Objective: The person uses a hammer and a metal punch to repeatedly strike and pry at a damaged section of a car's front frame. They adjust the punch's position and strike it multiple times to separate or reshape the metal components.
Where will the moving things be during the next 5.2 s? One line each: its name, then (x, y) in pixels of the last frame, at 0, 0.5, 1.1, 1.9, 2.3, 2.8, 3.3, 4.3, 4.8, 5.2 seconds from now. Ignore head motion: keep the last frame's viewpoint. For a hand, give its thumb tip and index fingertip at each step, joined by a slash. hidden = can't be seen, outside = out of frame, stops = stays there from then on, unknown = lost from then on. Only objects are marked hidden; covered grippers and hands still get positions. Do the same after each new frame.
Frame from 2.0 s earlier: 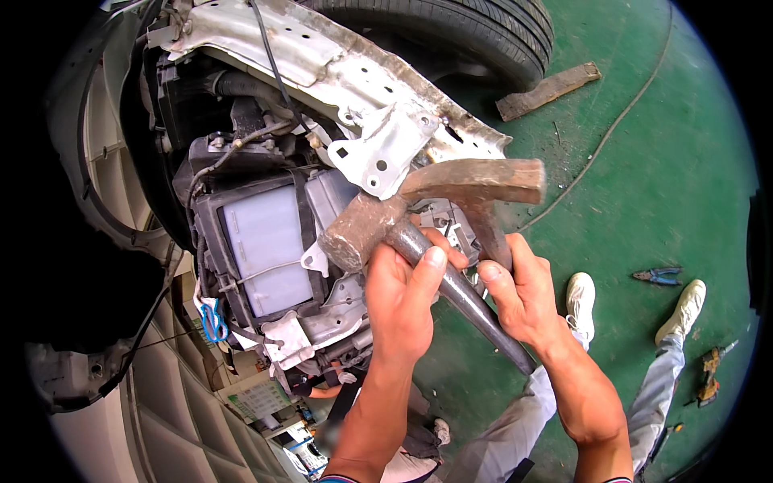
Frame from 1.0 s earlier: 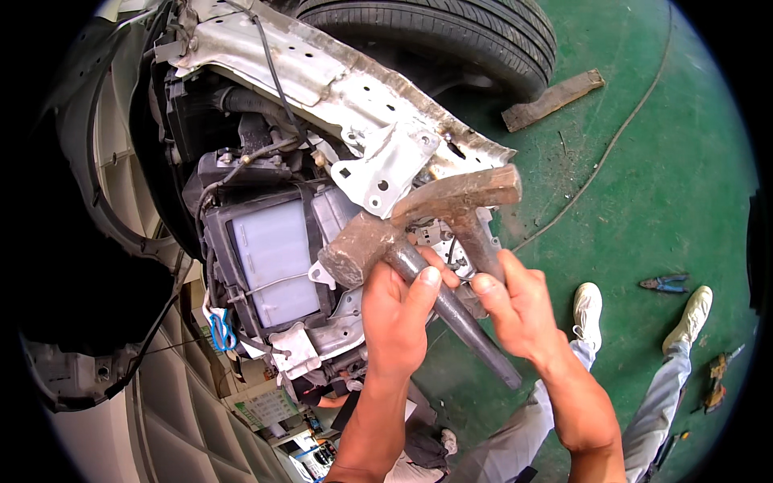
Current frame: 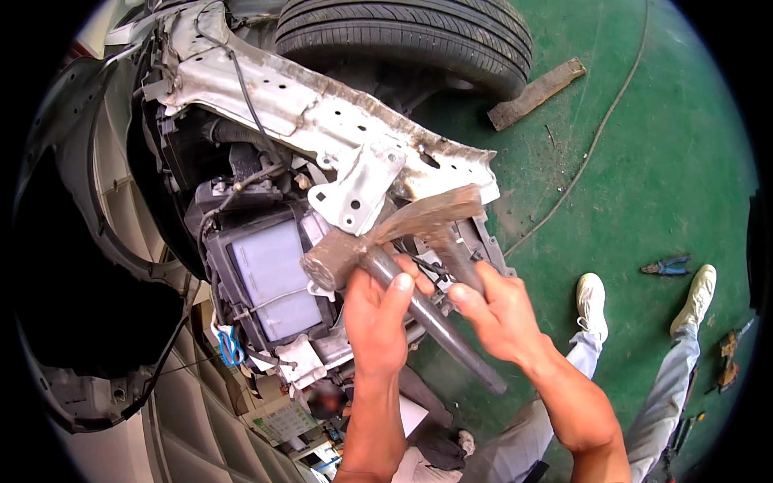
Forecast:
short sledgehammer with steel handle: (379, 264) (397, 267) (414, 341) (338, 257) (329, 256) (329, 252) (367, 309) (450, 392) (445, 375) (442, 370)
pointed body hammer: (459, 262) (552, 244) (631, 323) (502, 208) (540, 194) (471, 253) (627, 327) (499, 284) (542, 294) (442, 277)
left hand: (407, 279)/(395, 248) (425, 274)/(416, 246) (429, 338)/(436, 335) (352, 248)/(365, 261) (345, 248)/(357, 259) (346, 245)/(356, 254) (389, 302)/(390, 306) (464, 403)/(459, 403) (459, 386)/(451, 388) (426, 353)/(433, 364)
right hand: (454, 287)/(472, 290) (529, 275)/(538, 287) (615, 352)/(626, 326) (481, 272)/(496, 271) (486, 265)/(498, 272) (450, 304)/(471, 308) (610, 340)/(602, 346) (450, 330)/(451, 344) (500, 346)/(502, 368) (379, 333)/(391, 340)

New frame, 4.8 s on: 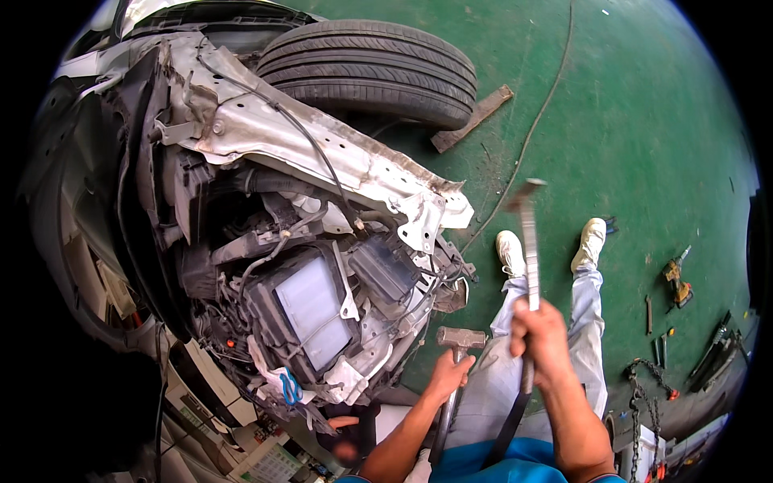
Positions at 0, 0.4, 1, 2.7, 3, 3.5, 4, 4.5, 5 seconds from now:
short sledgehammer with steel handle: (459, 354) (456, 351) (451, 346) (457, 325) (461, 337) (466, 335) (474, 334) (481, 330) (475, 338)
pointed body hammer: (533, 266) (469, 273) (534, 274) (503, 270) (579, 275) (585, 259) (568, 258) (519, 277) (491, 298)
left hand: (474, 358)/(467, 362) (444, 340)/(450, 347) (467, 350)/(461, 353) (470, 338)/(468, 343) (474, 338)/(471, 341) (478, 341)/(474, 344) (486, 337)/(483, 340) (492, 333)/(492, 342) (488, 340)/(487, 345)
right hand: (519, 301)/(522, 314) (438, 322)/(444, 326) (502, 306)/(501, 315) (504, 297)/(492, 312) (586, 282)/(567, 287) (560, 273)/(542, 289) (559, 274)/(541, 288) (504, 306)/(500, 319) (481, 336)/(480, 342)

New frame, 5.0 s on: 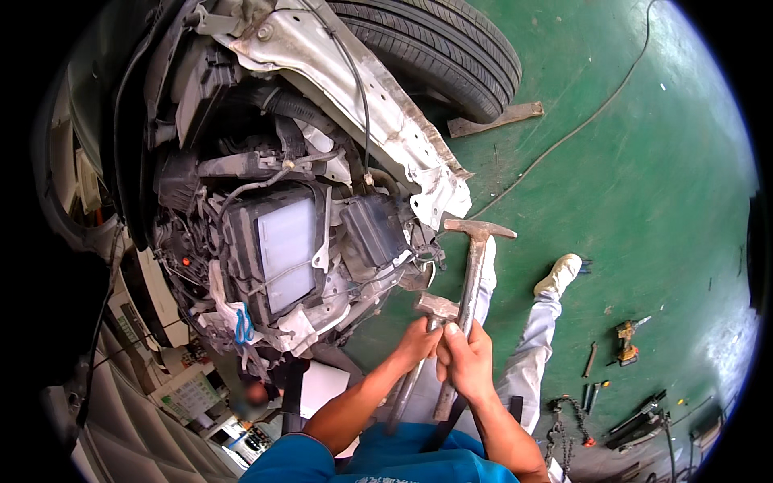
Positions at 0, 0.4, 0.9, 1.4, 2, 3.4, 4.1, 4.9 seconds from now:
short sledgehammer with steel handle: (434, 324) (380, 299) (382, 240) (378, 241) (375, 234) (353, 292) (371, 305) (377, 301)
pointed body hammer: (470, 292) (515, 283) (480, 286) (631, 314) (472, 286) (469, 271) (521, 241) (482, 236)
left hand: (446, 330)/(443, 334) (397, 305)/(399, 307) (393, 243)/(392, 253) (389, 244)/(385, 256) (386, 238)/(383, 249) (364, 303)/(363, 308) (384, 315)/(384, 315) (389, 311)/(389, 313)
right hand: (450, 325)/(445, 330) (490, 315)/(488, 325) (459, 317)/(457, 328) (576, 325)/(556, 334) (448, 313)/(451, 324) (459, 288)/(449, 311) (496, 263)/(491, 281) (462, 262)/(465, 273)

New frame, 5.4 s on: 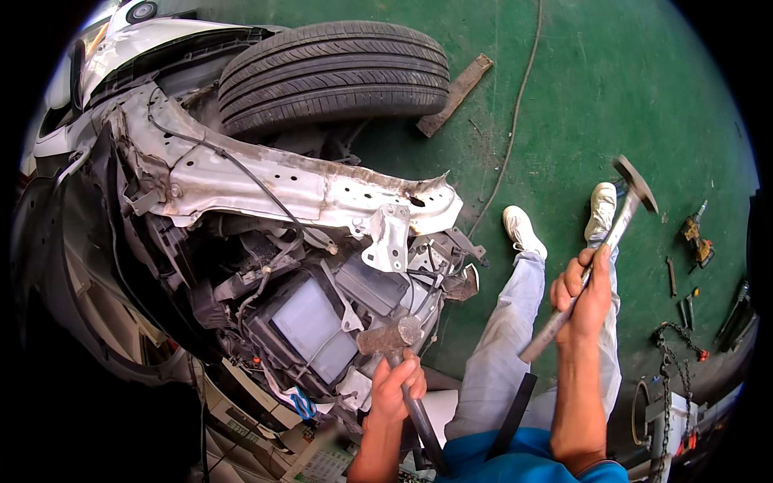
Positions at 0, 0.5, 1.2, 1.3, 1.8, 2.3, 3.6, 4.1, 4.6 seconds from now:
short sledgehammer with steel handle: (394, 357) (392, 367) (433, 366) (436, 368) (441, 368) (363, 285) (351, 277) stops
pointed body hammer: (608, 242) (590, 251) (476, 292) (491, 285) (525, 264) (451, 233) (477, 197) (437, 247) (496, 176)
left hand: (409, 362)/(410, 361) (407, 371)/(407, 372) (450, 371)/(449, 374) (454, 373)/(452, 376) (458, 372)/(458, 374) (375, 279)/(382, 281) (366, 271)/(370, 283) (365, 271)/(366, 286) (364, 270)/(365, 288)
right hand: (583, 255)/(559, 271) (562, 261)/(544, 288) (467, 318)/(475, 334) (480, 316)/(490, 330) (499, 307)/(513, 281) (454, 278)/(468, 281) (464, 268)/(476, 270) (438, 287)/(461, 282) (464, 250)/(481, 261)

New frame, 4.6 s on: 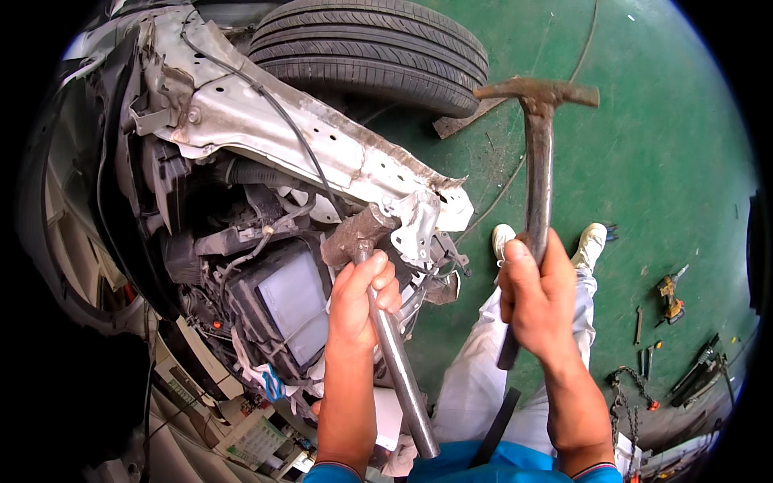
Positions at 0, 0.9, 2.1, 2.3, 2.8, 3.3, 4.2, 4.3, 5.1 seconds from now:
short sledgehammer with steel handle: (362, 255) (360, 253) (348, 284) (342, 306) (388, 372) (418, 373) (424, 378) (425, 377) (375, 284)
pointed body hammer: (537, 193) (480, 221) (562, 260) (556, 276) (483, 281) (493, 284) (477, 305) (484, 306) (463, 309)
left hand: (377, 254)/(374, 273) (375, 254)/(373, 272) (352, 282)/(355, 290) (345, 308)/(353, 312) (405, 380)/(398, 377) (429, 381)/(424, 385) (438, 387)/(436, 387) (439, 385)/(436, 385) (383, 281)/(387, 295)
right hand: (494, 255)/(502, 269) (478, 263)/(494, 276) (555, 277)/(546, 280) (544, 296)/(541, 296) (481, 298)/(475, 313) (487, 301)/(482, 311) (468, 330)/(463, 337) (475, 327)/(469, 335) (443, 337)/(452, 338)

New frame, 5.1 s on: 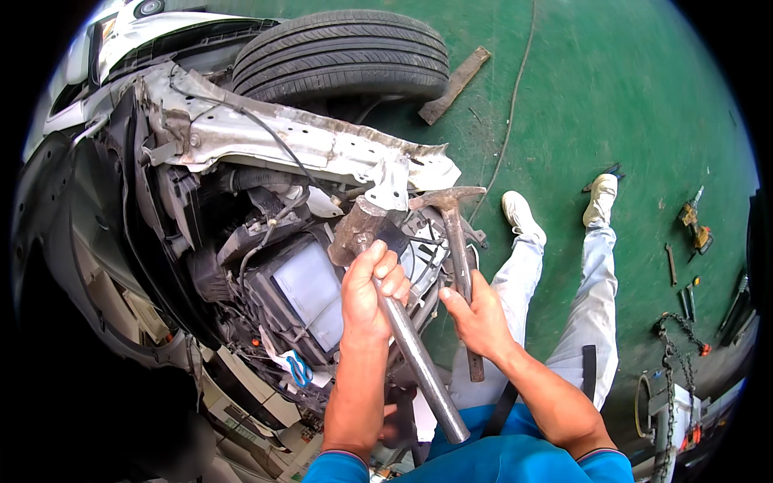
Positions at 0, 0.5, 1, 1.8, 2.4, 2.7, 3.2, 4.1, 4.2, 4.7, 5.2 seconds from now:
short sledgehammer with steel handle: (365, 248) (363, 252) (358, 245) (366, 266) (370, 247) (364, 248) (361, 246) (446, 342) (457, 351) (452, 355) (452, 354)
pointed body hammer: (460, 261) (460, 264) (460, 263) (494, 237) (473, 222) (468, 234) (500, 193) (469, 254) (500, 224) (452, 272) (446, 262)
left hand: (372, 244)/(378, 256) (367, 248)/(368, 261) (365, 244)/(367, 258) (380, 264)/(385, 266) (387, 247)/(392, 252) (381, 247)/(386, 250) (377, 243)/(383, 247) (461, 345)/(454, 346) (473, 357)/(465, 358) (465, 362)/(460, 363) (461, 365)/(458, 366)
right hand: (446, 291)/(458, 293) (487, 269)/(491, 276) (442, 294)/(457, 295) (473, 276)/(489, 279) (462, 260)/(479, 262) (459, 263)/(479, 262) (464, 243)/(483, 246) (468, 277)/(472, 255) (497, 257)/(497, 232) (438, 300)/(446, 304) (435, 282)/(447, 293)

